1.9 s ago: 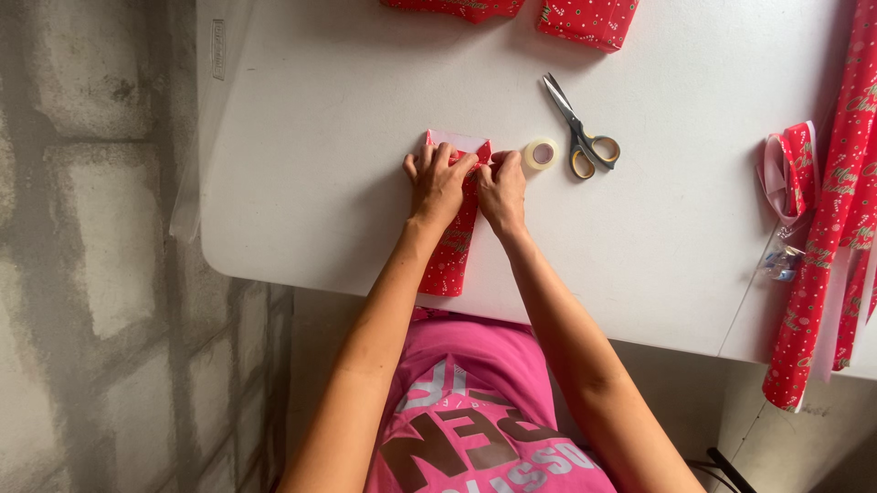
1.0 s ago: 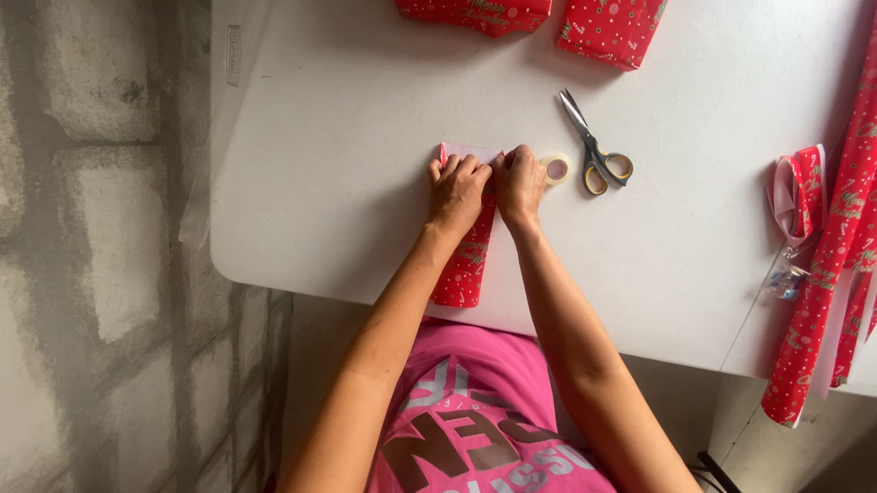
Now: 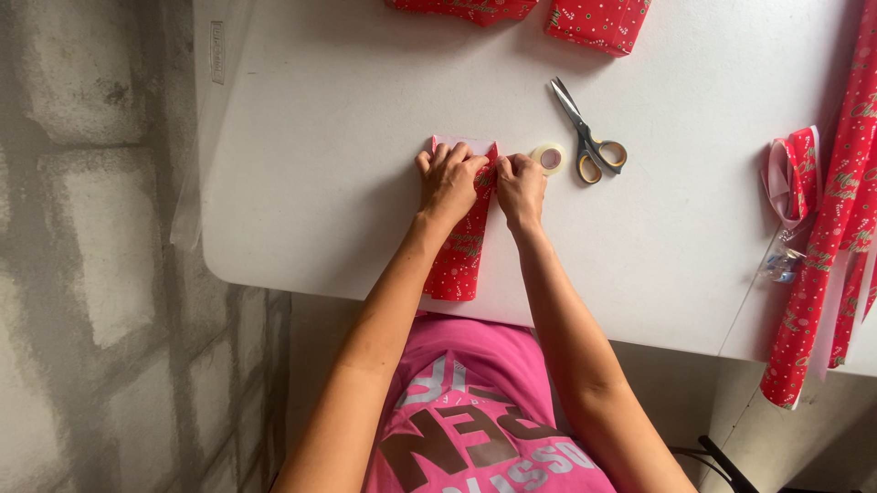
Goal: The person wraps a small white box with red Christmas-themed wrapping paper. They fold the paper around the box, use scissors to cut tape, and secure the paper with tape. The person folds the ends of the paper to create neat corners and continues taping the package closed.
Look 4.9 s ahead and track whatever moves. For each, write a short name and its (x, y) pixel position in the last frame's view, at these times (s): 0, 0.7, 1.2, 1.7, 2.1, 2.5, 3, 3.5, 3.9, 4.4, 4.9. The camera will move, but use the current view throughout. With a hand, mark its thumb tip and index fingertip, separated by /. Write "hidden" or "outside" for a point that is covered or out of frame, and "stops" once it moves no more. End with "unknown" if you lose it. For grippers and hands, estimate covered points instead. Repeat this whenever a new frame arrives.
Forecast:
left hand: (465, 175)/(487, 161) (464, 177)/(489, 163) (471, 192)/(486, 162) (469, 193)/(494, 147) (472, 197)/(493, 151) (473, 201)/(486, 165) (470, 201)/(492, 156) (466, 197)/(485, 141) (464, 193)/(474, 151) stops
right hand: (503, 157)/(499, 167) (503, 155)/(501, 163) (501, 159)/(501, 162) (496, 158)/(497, 158) (498, 172)/(496, 166) (497, 179)/(493, 169) (497, 175)/(506, 153) (494, 175)/(506, 150) (493, 175)/(508, 150) (476, 163)/(501, 132) (470, 160)/(496, 126)

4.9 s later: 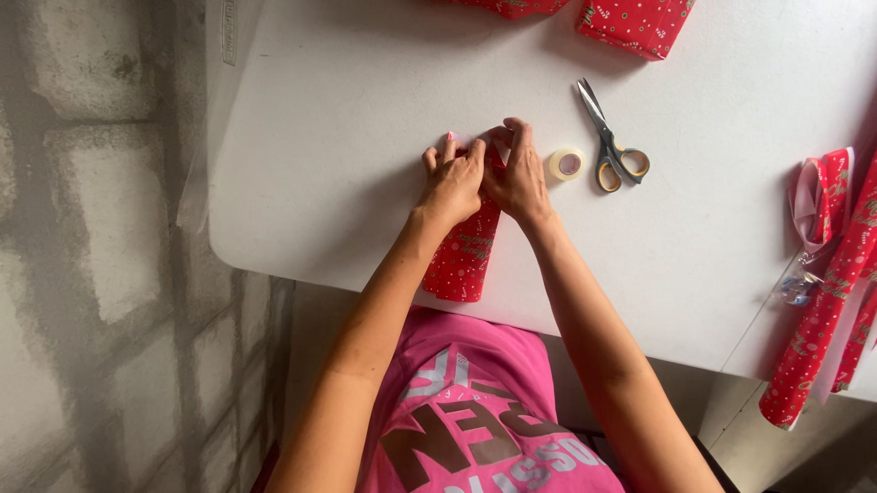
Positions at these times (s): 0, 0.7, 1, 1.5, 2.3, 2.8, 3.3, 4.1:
left hand: (466, 188)/(479, 149) (461, 183)/(481, 143) (463, 184)/(482, 143) (464, 183)/(444, 140) (476, 184)/(454, 143) (473, 184)/(452, 140) (474, 189)/(455, 133) (478, 184)/(440, 127)
right hand: (478, 155)/(507, 121) (486, 161)/(497, 151) (487, 165)/(491, 156) (482, 171)/(474, 148) (479, 177)/(462, 152) (480, 173)/(460, 151) (486, 165)/(462, 149) (488, 167)/(480, 131)

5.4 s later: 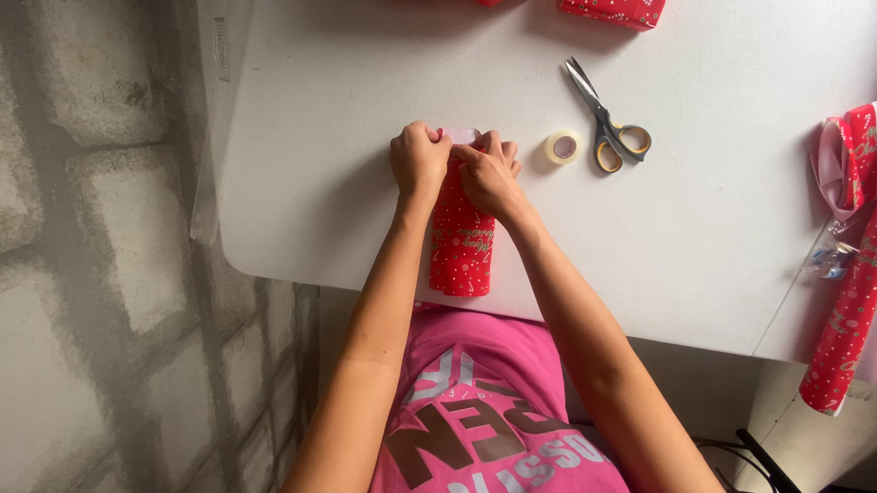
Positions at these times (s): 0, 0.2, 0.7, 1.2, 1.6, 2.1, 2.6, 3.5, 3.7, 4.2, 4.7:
left hand: (445, 135)/(436, 140) (441, 133)/(434, 133) (445, 138)/(441, 145) (422, 140)/(438, 132) (445, 169)/(444, 135) (445, 173)/(449, 146) (452, 174)/(455, 139) (452, 173)/(452, 116) (453, 177)/(456, 121) (449, 177)/(465, 124) (447, 176)/(458, 120)
right hand: (468, 166)/(449, 153) (466, 165)/(451, 147) (461, 166)/(462, 145) (465, 168)/(464, 146) (464, 169)/(464, 148) (468, 169)/(474, 146) (471, 172)/(467, 143) (482, 170)/(503, 133) (482, 172)/(497, 138) (483, 164)/(478, 137) (468, 167)/(458, 150)

